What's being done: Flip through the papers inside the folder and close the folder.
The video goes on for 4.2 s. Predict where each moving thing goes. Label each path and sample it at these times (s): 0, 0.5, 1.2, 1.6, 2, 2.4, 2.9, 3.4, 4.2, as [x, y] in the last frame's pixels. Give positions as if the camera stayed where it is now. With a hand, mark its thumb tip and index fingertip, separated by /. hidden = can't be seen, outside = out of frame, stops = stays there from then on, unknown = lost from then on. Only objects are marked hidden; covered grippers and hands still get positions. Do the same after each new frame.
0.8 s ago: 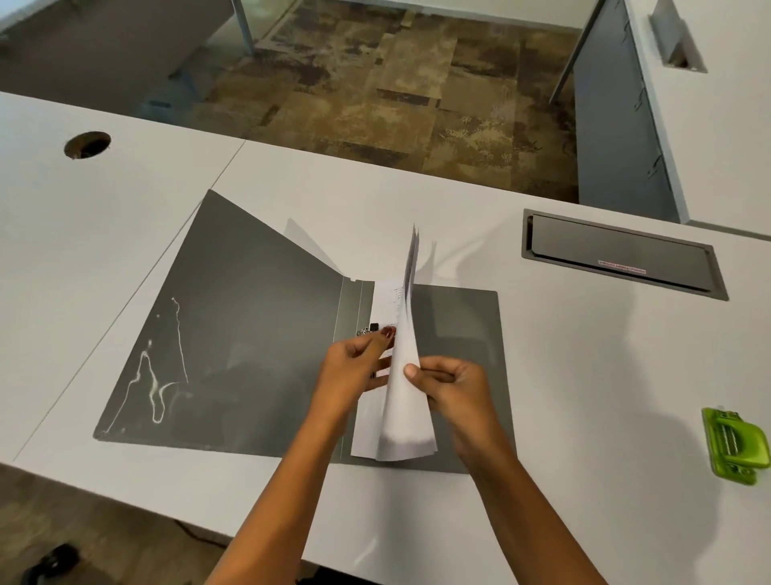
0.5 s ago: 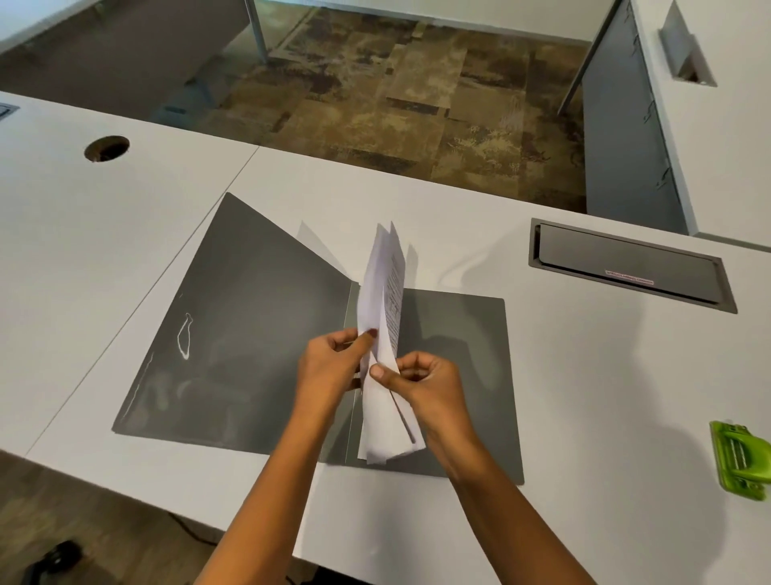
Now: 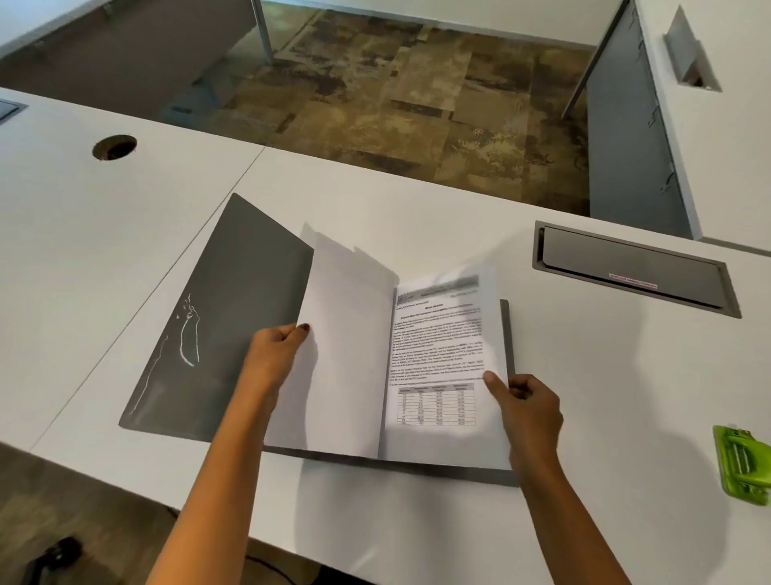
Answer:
stack of white printed papers: [388, 368] [383, 370] [393, 366] [392, 367] [396, 367] [391, 370] [386, 369] [398, 366] [426, 376]
left hand: [307, 324]/[283, 344] [312, 328]/[315, 330] [362, 323]/[356, 353] [354, 321]/[353, 358] [334, 326]/[319, 357] [314, 320]/[302, 343] [330, 314]/[331, 336] [350, 323]/[350, 346] [378, 352]/[393, 344]
right hand: [489, 372]/[497, 381] [493, 385]/[526, 380] [360, 349]/[385, 336] [370, 353]/[390, 365] [418, 349]/[433, 375] [500, 374]/[505, 386] [412, 352]/[427, 346] [410, 363]/[439, 329] [497, 358]/[494, 343]

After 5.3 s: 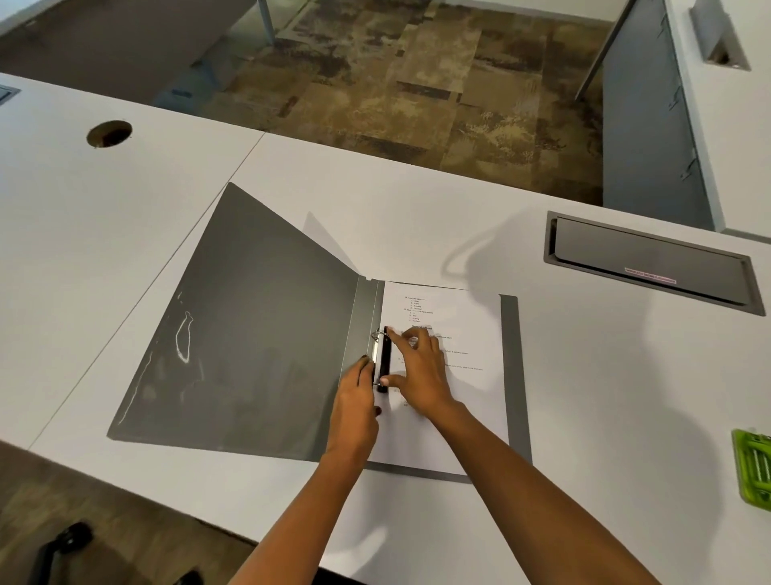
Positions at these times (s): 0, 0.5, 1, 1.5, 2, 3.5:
grey ring binder folder: [337, 362] [337, 362] [337, 362] [337, 367] [348, 373] [432, 371]
left hand: [375, 383]/[372, 355] [379, 394]/[368, 357] [314, 317]/[312, 275] [244, 285]/[197, 267] [240, 283]/[192, 263] [449, 418]/[437, 374]
right hand: [381, 376]/[392, 327] [380, 372]/[392, 324] [421, 388]/[432, 356] [435, 402]/[439, 375] [439, 405]/[438, 382] [492, 419]/[509, 401]

